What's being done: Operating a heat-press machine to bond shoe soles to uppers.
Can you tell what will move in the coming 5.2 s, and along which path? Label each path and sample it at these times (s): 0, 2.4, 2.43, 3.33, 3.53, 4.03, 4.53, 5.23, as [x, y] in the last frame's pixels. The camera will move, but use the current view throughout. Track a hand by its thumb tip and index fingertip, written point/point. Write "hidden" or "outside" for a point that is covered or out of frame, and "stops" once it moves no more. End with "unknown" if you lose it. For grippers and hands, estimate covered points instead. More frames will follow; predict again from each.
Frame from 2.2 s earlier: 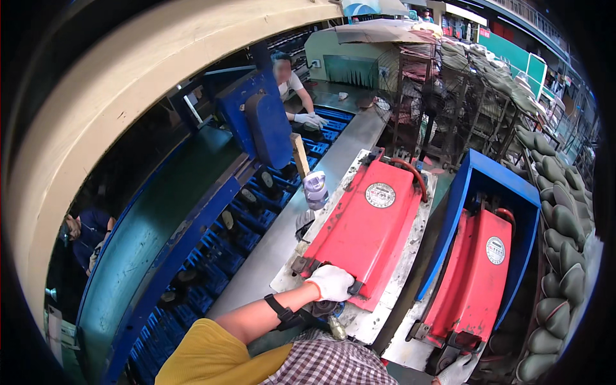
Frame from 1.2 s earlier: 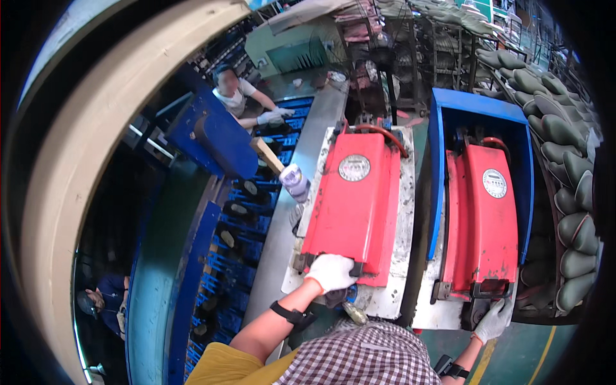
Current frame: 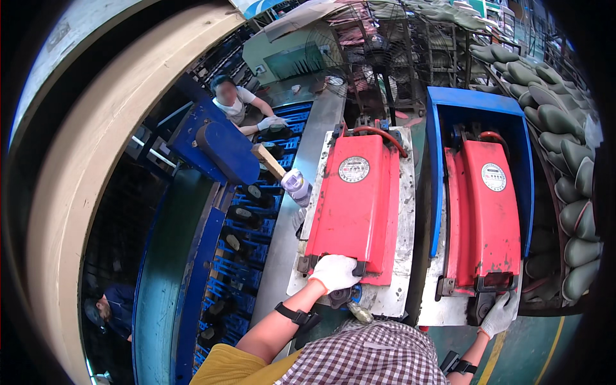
right hand: [509, 293]/[514, 292] [509, 292]/[512, 291] [509, 292]/[512, 291] [509, 292]/[513, 291] [509, 292]/[513, 291] [510, 294]/[514, 291] [404, 298]/[403, 292] [354, 314]/[358, 320]

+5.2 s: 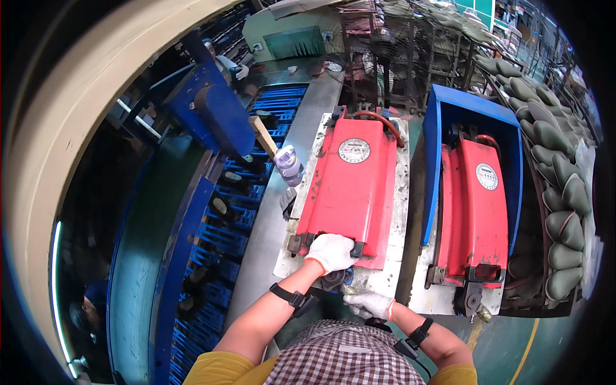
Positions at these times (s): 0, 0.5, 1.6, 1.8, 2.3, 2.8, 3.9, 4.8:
red press lid with black handle: [346, 189] [348, 190] [353, 189] [349, 183] [362, 143] [367, 131] stops
brass locking lever: [351, 293] [349, 293] [320, 291] [310, 295] stops
black shoe on last: hidden hidden hidden hidden hidden [283, 239] [200, 276] hidden
left hand: [358, 259]/[346, 253] [358, 262]/[343, 255] [361, 260]/[354, 253] [360, 254]/[349, 244] [334, 194]/[329, 149] [269, 246]/[286, 239] [204, 267]/[202, 273] [220, 288]/[227, 272]
right hand: [344, 299]/[347, 305] [342, 300]/[346, 303] [304, 303]/[312, 315] [315, 302]/[318, 306] [337, 212]/[353, 186] [293, 263]/[303, 237] [329, 270]/[325, 262] [321, 273]/[322, 265]

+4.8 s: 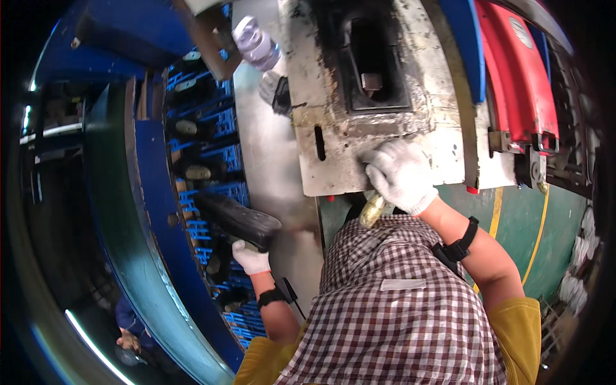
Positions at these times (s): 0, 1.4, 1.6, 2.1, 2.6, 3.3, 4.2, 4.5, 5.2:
red press lid with black handle: [210, 29] [386, 6] [395, 25] [368, 43] [375, 41] [369, 39] stops
red press lid with black handle: [520, 77] [520, 77] [520, 77] [520, 77] [520, 77] [525, 69] [512, 17] stops
brass locking lever: [372, 211] [372, 211] [372, 211] [381, 221] [431, 191] [431, 191] [431, 191] [431, 191] hidden
brass locking lever: [543, 187] [543, 187] [543, 187] [543, 187] [543, 187] [515, 204] [524, 202] stops
black shoe on last: [238, 219] [455, 97] hidden hidden hidden hidden hidden hidden hidden
black shoe on last: hidden hidden hidden hidden hidden hidden [515, 102] [494, 95] [241, 199]
left hand: [241, 244]/[237, 217] outside [459, 89]/[439, 91] [413, 140]/[393, 128] [393, 101]/[396, 99] [540, 170]/[554, 155] unknown
right hand: [373, 170]/[370, 158] [426, 146]/[420, 143] [403, 213]/[395, 208] [365, 201]/[351, 210] [519, 162]/[519, 154] [512, 208]/[514, 189] [520, 96]/[525, 82] [525, 136]/[505, 126] [409, 188]/[397, 170]

